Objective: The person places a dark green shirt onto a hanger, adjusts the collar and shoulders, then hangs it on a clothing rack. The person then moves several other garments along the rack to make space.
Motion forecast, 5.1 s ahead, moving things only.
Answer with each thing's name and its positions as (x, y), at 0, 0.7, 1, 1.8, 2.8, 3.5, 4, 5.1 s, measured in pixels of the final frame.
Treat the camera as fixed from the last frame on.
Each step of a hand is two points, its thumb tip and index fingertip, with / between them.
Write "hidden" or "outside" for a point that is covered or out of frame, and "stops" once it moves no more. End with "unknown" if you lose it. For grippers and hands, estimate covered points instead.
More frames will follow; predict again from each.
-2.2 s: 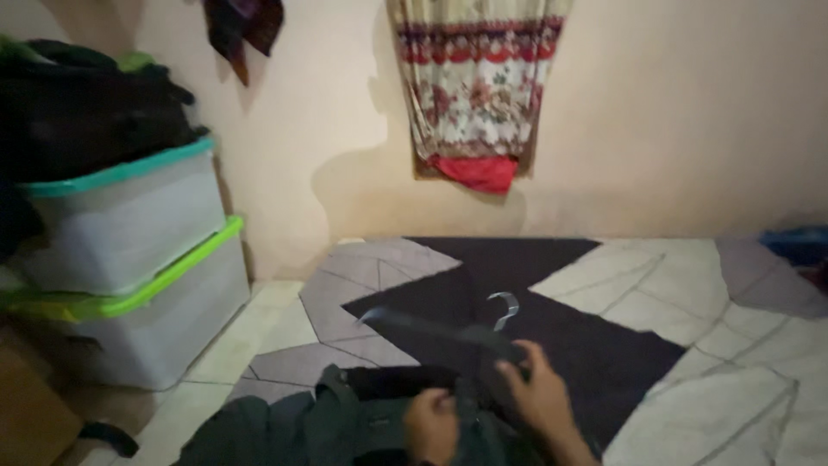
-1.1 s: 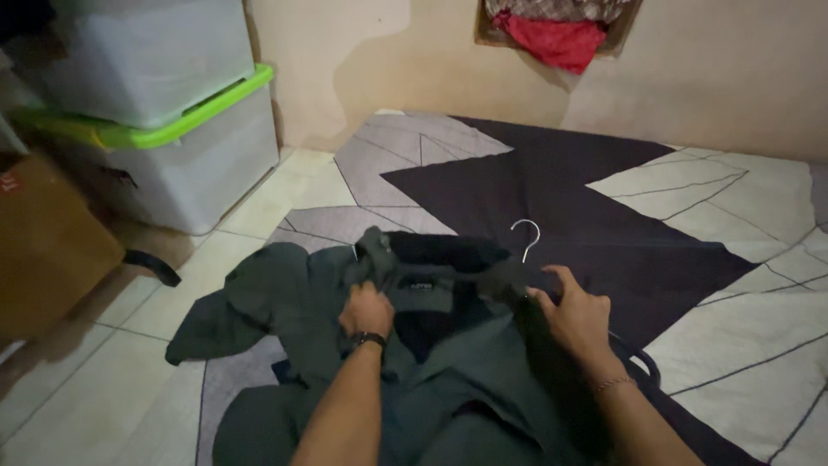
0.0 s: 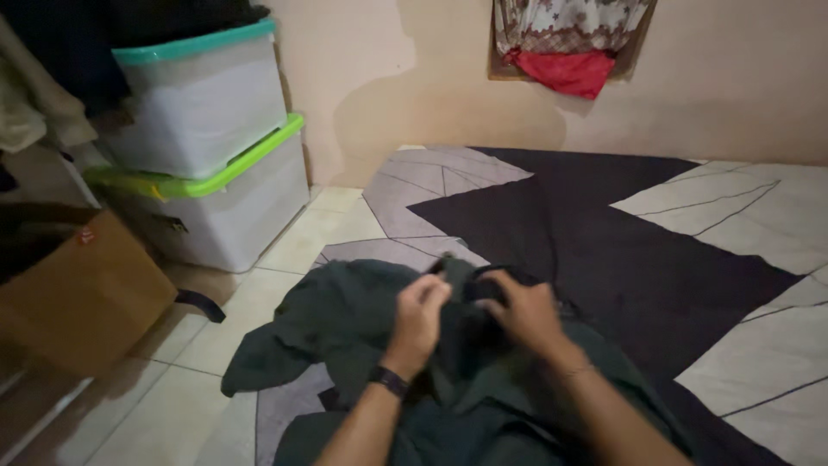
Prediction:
dark green shirt: (453, 388) (453, 383) (457, 384) (454, 370) (480, 436) (492, 453) (482, 434) (466, 422)
black hanger with metal hook: (485, 282) (439, 283) (419, 282) (437, 300) stops
left hand: (441, 286)/(443, 295) (436, 290)/(423, 285) (426, 291)/(413, 290) (444, 348)/(437, 351) (454, 406)/(452, 403) (459, 442)/(454, 434) outside (465, 366)/(460, 358)
right hand: (487, 305)/(492, 278) (487, 294)/(496, 277) (538, 320)/(554, 325) (460, 352)/(459, 340) (470, 395)/(469, 387) (448, 351)/(451, 347) (452, 390)/(451, 385) (476, 357)/(479, 346)

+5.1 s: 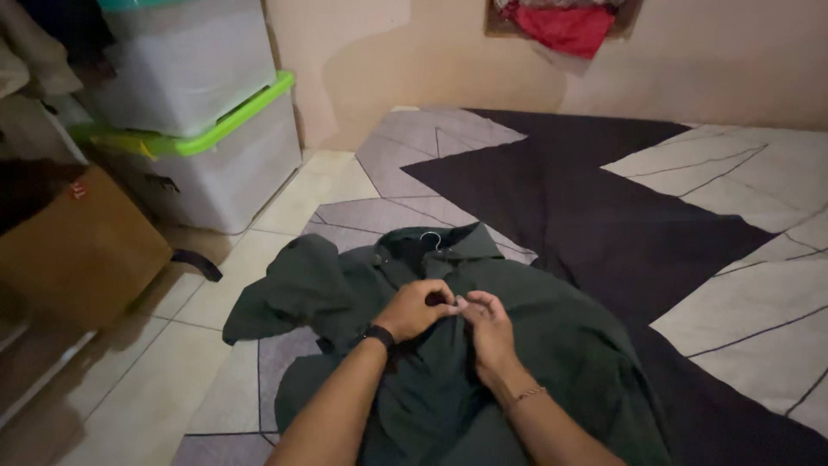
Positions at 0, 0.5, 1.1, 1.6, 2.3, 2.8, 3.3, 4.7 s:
dark green shirt: (453, 356) (447, 354) (453, 372) (454, 375) (450, 345) (442, 342) (448, 337) (446, 331)
left hand: (454, 306)/(450, 299) (455, 309)/(448, 301) (445, 304)/(437, 300) (445, 290)/(437, 292) (424, 237)/(420, 241) (415, 292)/(402, 296) (436, 264)/(434, 279) (438, 263)/(438, 257)
right hand: (465, 300)/(468, 291) (464, 300)/(456, 301) (463, 313)/(468, 299) (447, 321)/(450, 329) (426, 375)/(458, 361) (464, 281)/(490, 271) (465, 275)/(462, 262) (449, 253)/(452, 251)

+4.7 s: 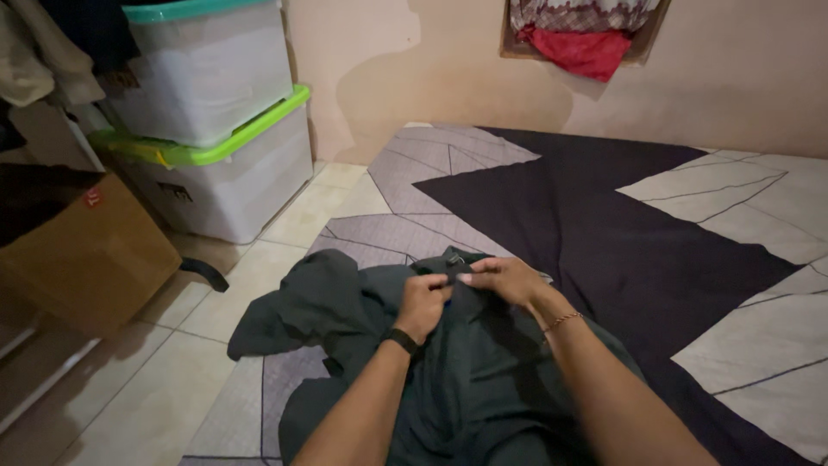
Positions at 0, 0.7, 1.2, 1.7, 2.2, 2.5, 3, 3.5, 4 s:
dark green shirt: (459, 369) (450, 384) (443, 380) (443, 391) (439, 384) (440, 382) (448, 385) (443, 358) (380, 324)
black hanger with metal hook: (457, 264) (457, 264) (457, 264) (457, 264) (457, 264) (457, 264) (457, 264) (457, 264) (439, 289)
left hand: (451, 293)/(450, 287) (432, 323)/(421, 330) (434, 332)/(422, 338) (427, 342)/(420, 338) (428, 335)/(429, 332) (430, 340)/(434, 335) (431, 344)/(441, 342) (439, 331)/(438, 327) (436, 320)/(429, 323)
right hand: (464, 284)/(467, 281) (454, 321)/(475, 326) (448, 328)/(445, 322) (459, 345)/(458, 340) (440, 336)/(436, 330) (438, 334)/(453, 324) (443, 343)/(452, 346) (455, 332)/(455, 329) (439, 320)/(451, 317)

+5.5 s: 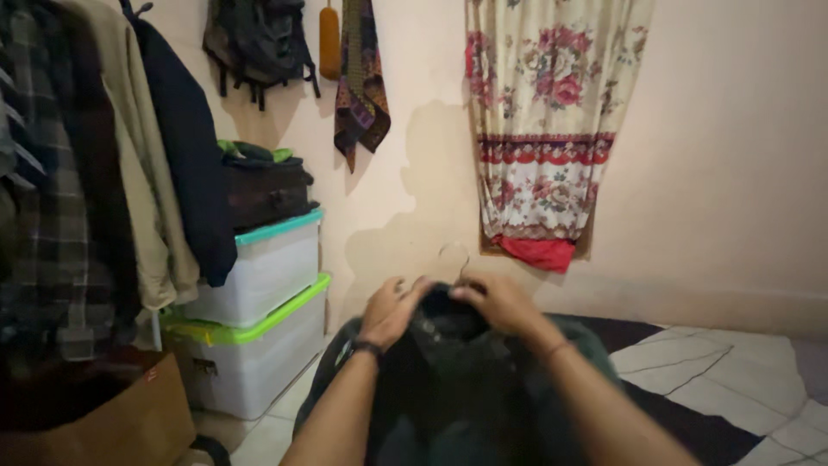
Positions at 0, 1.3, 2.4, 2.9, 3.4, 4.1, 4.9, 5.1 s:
dark green shirt: (459, 395) (417, 139) outside outside (84, 16) (211, 13) outside (215, 16)
black hanger with metal hook: (450, 295) (392, 55) outside outside outside outside outside outside
bunch of hanging shirts and jackets: (123, 194) (123, 194) (123, 194) (123, 194) (123, 194) (123, 194) (123, 194) (39, 166)
left hand: (419, 289)/(402, 282) (353, 77)/(349, 69) outside outside outside outside (192, 28)/(198, 24) (165, 70)/(157, 66)
right hand: (456, 290)/(461, 284) (399, 70)/(405, 77) outside outside outside outside outside outside

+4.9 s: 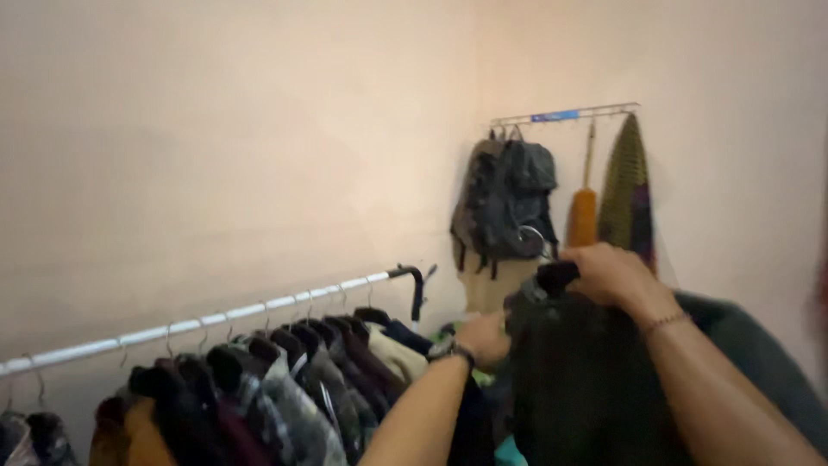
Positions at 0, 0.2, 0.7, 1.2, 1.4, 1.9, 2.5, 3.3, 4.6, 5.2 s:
dark green shirt: (602, 388) (551, 368) (543, 382) (496, 368) (460, 361) (413, 349) (435, 372) (465, 387) stops
black hanger with metal hook: (556, 274) (520, 280) (497, 291) (460, 287) (432, 287) (398, 302) stops
brown zip jacket on hanger: (129, 434) (129, 434) (129, 434) (129, 434) (129, 434) (129, 434) (129, 434) (129, 434) outside outside
bunch of hanging shirts and jackets: (336, 395) (338, 380) (339, 413) (327, 391) (319, 380) (333, 337) outside stops
left hand: (508, 341)/(506, 316) (472, 377)/(457, 350) (427, 379)/(405, 369) (431, 402)/(399, 385) (429, 385)/(400, 390) (420, 391)/(398, 381) (402, 341)/(400, 333) (395, 335)/(394, 329) (152, 402)/(156, 398) (157, 444)/(144, 403)
right hand: (571, 283)/(561, 268) (529, 295)/(528, 275) (504, 305)/(498, 289) (468, 298)/(465, 284) (436, 298)/(439, 286) (400, 307)/(406, 300) (437, 334)/(435, 308) (411, 375)/(408, 373) outside (183, 447)/(203, 439)

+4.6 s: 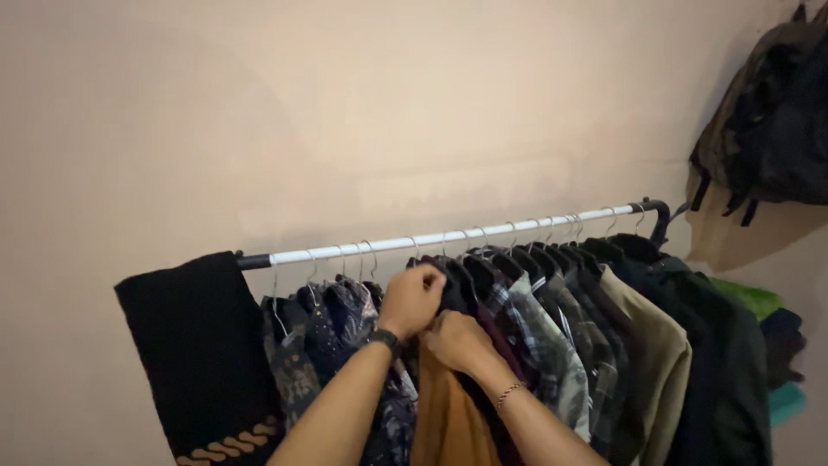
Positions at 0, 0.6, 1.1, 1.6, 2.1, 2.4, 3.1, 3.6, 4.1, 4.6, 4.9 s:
brown zip jacket on hanger: (450, 414) (481, 449) (520, 448) outside outside outside outside (792, 375) (718, 335) (664, 325) (682, 338)
bunch of hanging shirts and jackets: (595, 349) (595, 349) (595, 349) (595, 349) (595, 349) (698, 336) (705, 267) (702, 274) (666, 242) (640, 241) (657, 227)
left hand: (442, 279)/(442, 277) (447, 310)/(433, 279) (487, 299)/(467, 255) (802, 334)/(808, 245) (711, 389)/(696, 341) (706, 356)/(706, 342) (679, 318)/(676, 306) (656, 320)/(648, 309) (645, 326)/(644, 316) (642, 334)/(649, 326) (658, 317)/(654, 290)
right hand: (427, 331)/(439, 330) (456, 319)/(466, 318) (509, 314)/(516, 304) outside outside outside outside (750, 282)/(747, 268) (683, 250)/(686, 243) (641, 247)/(649, 243) (638, 257)/(648, 246)

